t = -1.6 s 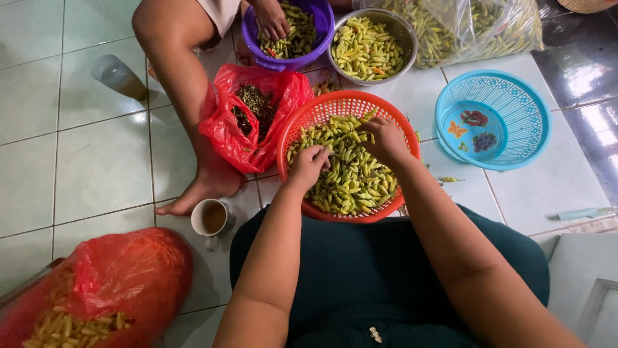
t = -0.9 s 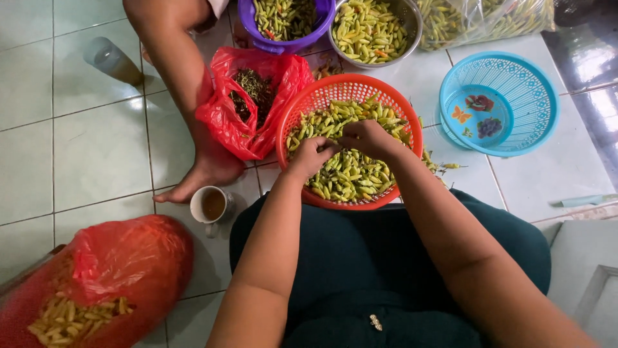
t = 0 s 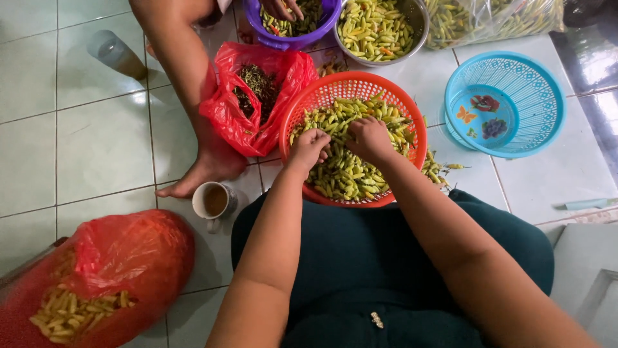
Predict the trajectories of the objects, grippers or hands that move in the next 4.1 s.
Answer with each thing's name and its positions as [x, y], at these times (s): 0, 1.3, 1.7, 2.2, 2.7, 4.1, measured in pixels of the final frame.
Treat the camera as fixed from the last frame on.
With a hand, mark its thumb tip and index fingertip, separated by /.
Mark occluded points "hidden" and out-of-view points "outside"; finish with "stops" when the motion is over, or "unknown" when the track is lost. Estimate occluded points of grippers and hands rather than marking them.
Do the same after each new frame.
left hand: [331, 136]/[330, 140] [326, 130]/[325, 129] [320, 130]/[322, 128] [331, 138]/[332, 138] [336, 140]/[333, 144] [341, 146]/[336, 143]
right hand: [346, 143]/[353, 136] [347, 134]/[355, 135] [336, 147]/[345, 142] [333, 138]/[336, 135] [337, 132]/[344, 138] [340, 138]/[344, 138]

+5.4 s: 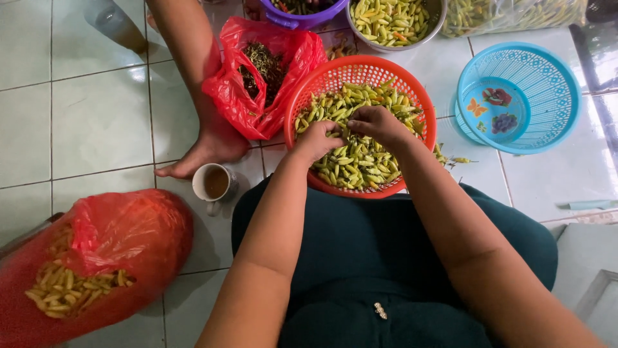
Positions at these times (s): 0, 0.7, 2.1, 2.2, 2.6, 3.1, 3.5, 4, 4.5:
left hand: [349, 141]/[345, 135] [339, 132]/[332, 136] [342, 125]/[333, 129] [330, 118]/[327, 117] [332, 123]/[331, 117] [352, 142]/[345, 139] [342, 139]/[338, 137] [330, 125]/[327, 118] [343, 128]/[335, 127]
right hand: [347, 127]/[349, 126] [363, 125]/[362, 120] [367, 114]/[371, 112] [359, 133]/[363, 122] [347, 140]/[349, 137] [346, 125]/[353, 129] [357, 117]/[364, 117] [344, 136]/[350, 133] [346, 135]/[352, 136]

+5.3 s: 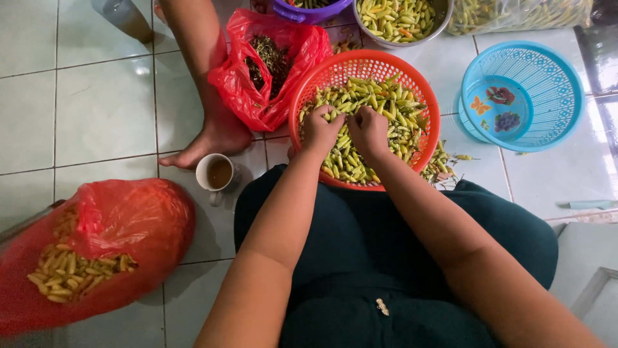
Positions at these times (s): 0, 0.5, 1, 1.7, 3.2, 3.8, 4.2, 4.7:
handful of green chilies: [321, 119] [318, 116] [313, 124] hidden hidden [315, 122] [316, 124] [311, 129]
left hand: [343, 116]/[340, 120] [339, 111]/[333, 114] [313, 104]/[311, 108] [348, 130]/[341, 121] [347, 128]/[339, 128] [326, 110]/[324, 116] [329, 110]/[329, 117] [324, 114]/[321, 119]
right hand: [350, 117]/[357, 125] [348, 114]/[347, 117] [373, 116]/[377, 109] [354, 118]/[353, 120] [361, 128]/[370, 128] [350, 128]/[353, 123] [352, 129]/[350, 120] [339, 122]/[343, 121]

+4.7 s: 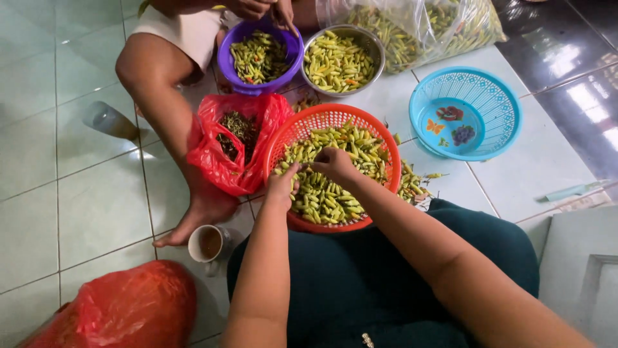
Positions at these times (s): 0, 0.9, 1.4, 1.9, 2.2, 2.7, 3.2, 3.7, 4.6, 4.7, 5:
blue plastic basket: [465, 114] [465, 114] [465, 114] [465, 114] [465, 114] [465, 114] [433, 120] [437, 126] [431, 132] stops
handful of green chilies: [288, 178] [292, 183] [295, 179] [297, 178] [291, 177] [285, 185] [324, 165] [427, 127] stops
left hand: [297, 162]/[296, 167] [305, 165]/[301, 166] [307, 163]/[306, 166] [310, 161]/[310, 167] [299, 155]/[302, 163] [292, 165]/[295, 173] [336, 144]/[336, 153] [372, 98]/[375, 107] [309, 176]/[308, 177] stops
right hand: [313, 167]/[317, 165] [312, 163]/[315, 166] [320, 160]/[324, 161] [324, 157]/[331, 160] [338, 165]/[339, 147] [411, 154]/[418, 151] [456, 100]/[457, 97] [452, 104]/[451, 102] [322, 178]/[324, 172] [314, 185]/[314, 181] [314, 182]/[313, 176]

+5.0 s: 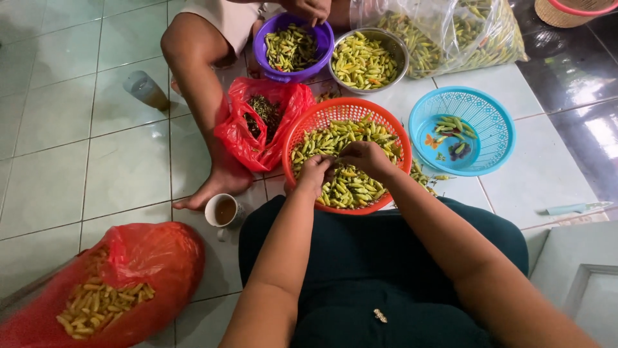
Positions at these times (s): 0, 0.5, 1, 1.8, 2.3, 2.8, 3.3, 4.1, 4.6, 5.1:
left hand: [333, 159]/[333, 159] [334, 158]/[333, 159] [320, 149]/[324, 156] [340, 162]/[338, 163] [316, 148]/[319, 151] [337, 160]/[333, 163] [338, 158]/[335, 163] [322, 153]/[322, 155] [340, 165]/[336, 165] [336, 160]/[334, 161]
right hand: [341, 161]/[340, 155] [350, 153]/[355, 153] [347, 164]/[348, 162] [342, 155]/[346, 156] [338, 180]/[341, 173] [342, 160]/[344, 155] [342, 164]/[343, 160] [357, 183]/[360, 179] [344, 171]/[347, 169] [353, 166]/[355, 165]

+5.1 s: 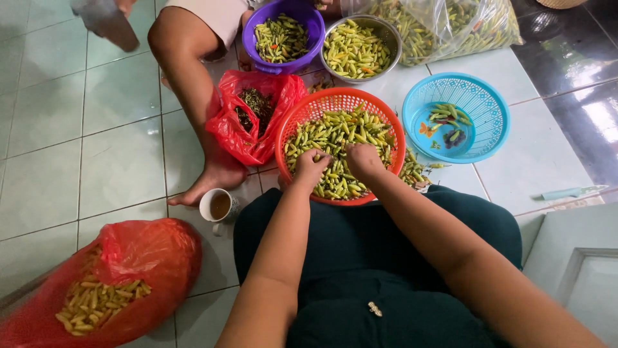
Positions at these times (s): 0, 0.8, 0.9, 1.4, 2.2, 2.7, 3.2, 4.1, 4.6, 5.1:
left hand: [332, 156]/[330, 157] [339, 169]/[335, 167] [337, 167]/[335, 168] [324, 152]/[326, 156] [332, 156]/[329, 159] [322, 148]/[323, 153] [321, 147]/[323, 155] [331, 153]/[330, 154] [334, 155]/[332, 152] [337, 157]/[333, 156]
right hand: [349, 160]/[352, 159] [338, 159]/[340, 158] [337, 158]/[339, 157] [341, 171]/[338, 160] [334, 159]/[336, 158] [342, 161]/[349, 153] [349, 169]/[350, 166] [337, 158]/[339, 150] [338, 151]/[342, 161] [341, 156]/[347, 158]

